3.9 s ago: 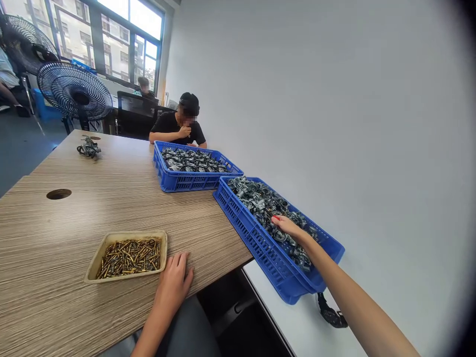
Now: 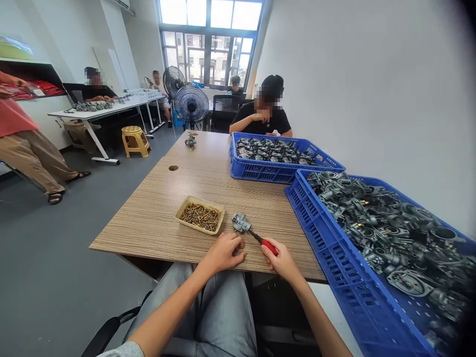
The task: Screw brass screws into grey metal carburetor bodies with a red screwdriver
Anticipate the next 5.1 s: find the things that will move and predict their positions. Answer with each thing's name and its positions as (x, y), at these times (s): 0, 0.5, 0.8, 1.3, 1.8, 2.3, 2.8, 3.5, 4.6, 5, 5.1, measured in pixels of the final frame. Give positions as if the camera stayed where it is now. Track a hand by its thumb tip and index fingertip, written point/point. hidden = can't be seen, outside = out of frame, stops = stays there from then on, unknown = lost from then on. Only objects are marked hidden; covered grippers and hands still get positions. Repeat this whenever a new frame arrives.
red-handled screwdriver: (264, 243) (265, 241) (274, 237) (279, 235) stops
left hand: (245, 254)/(242, 250) (246, 254)/(244, 250) (226, 240)/(227, 237) (188, 213)/(192, 215) (190, 210)/(194, 213) (185, 215)/(190, 215) (189, 215)/(191, 215) (190, 207)/(191, 209) (195, 213)/(195, 218) (196, 217)/(197, 218) (197, 219)/(198, 218)
right hand: (260, 245)/(259, 242) (262, 244)/(261, 238) (276, 238)/(272, 234) (291, 234)/(282, 234) (291, 234)/(284, 236) (291, 234)/(283, 235) (291, 234)/(285, 236) (291, 235)/(284, 235) stops

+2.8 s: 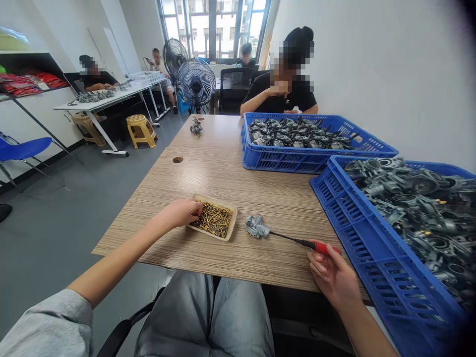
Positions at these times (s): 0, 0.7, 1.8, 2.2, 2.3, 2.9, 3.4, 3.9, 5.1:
red-handled screwdriver: (307, 244) (307, 244) (307, 243) (307, 243) (307, 243) (307, 241) (309, 242) (311, 242) (361, 288)
grey metal carburetor body: (257, 227) (257, 227) (257, 227) (257, 227) (257, 227) (257, 227) (258, 224) (259, 224) (266, 244)
left hand: (195, 216)/(197, 216) (195, 208)/(197, 210) (201, 215)/(202, 219) (203, 219)/(205, 219) (205, 220)/(206, 219) (222, 217)/(217, 218) (253, 226)/(251, 225) (257, 226)/(256, 226) (273, 254)/(275, 251)
right hand: (324, 244)/(314, 245) (324, 245)/(312, 243) (325, 245)/(311, 241) (325, 244)/(312, 241) (324, 244)/(311, 241) (327, 243)/(316, 242) (329, 242)/(321, 247) (331, 242)/(319, 245) (371, 294)/(365, 286)

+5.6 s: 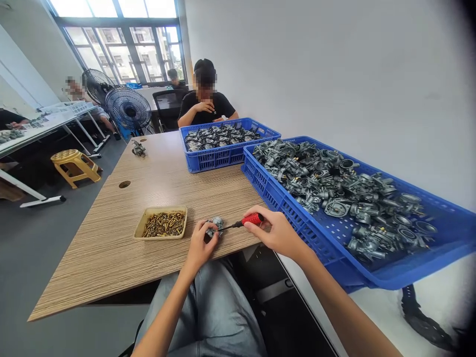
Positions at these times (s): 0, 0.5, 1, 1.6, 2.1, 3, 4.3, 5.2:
red-handled screwdriver: (242, 223) (237, 230) (233, 234) (234, 235) (234, 235) (234, 236) (235, 234) (236, 232)
left hand: (217, 232)/(218, 230) (216, 233)/(217, 229) (216, 234)/(216, 230) (218, 235)/(215, 220) (218, 235)/(209, 216) stops
right hand: (246, 223)/(245, 221) (240, 235)/(242, 234) (238, 240)/(242, 237) (238, 239)/(246, 236) (239, 243)/(242, 238) (240, 240)/(241, 237) (241, 239)/(242, 234) (243, 235)/(247, 233)

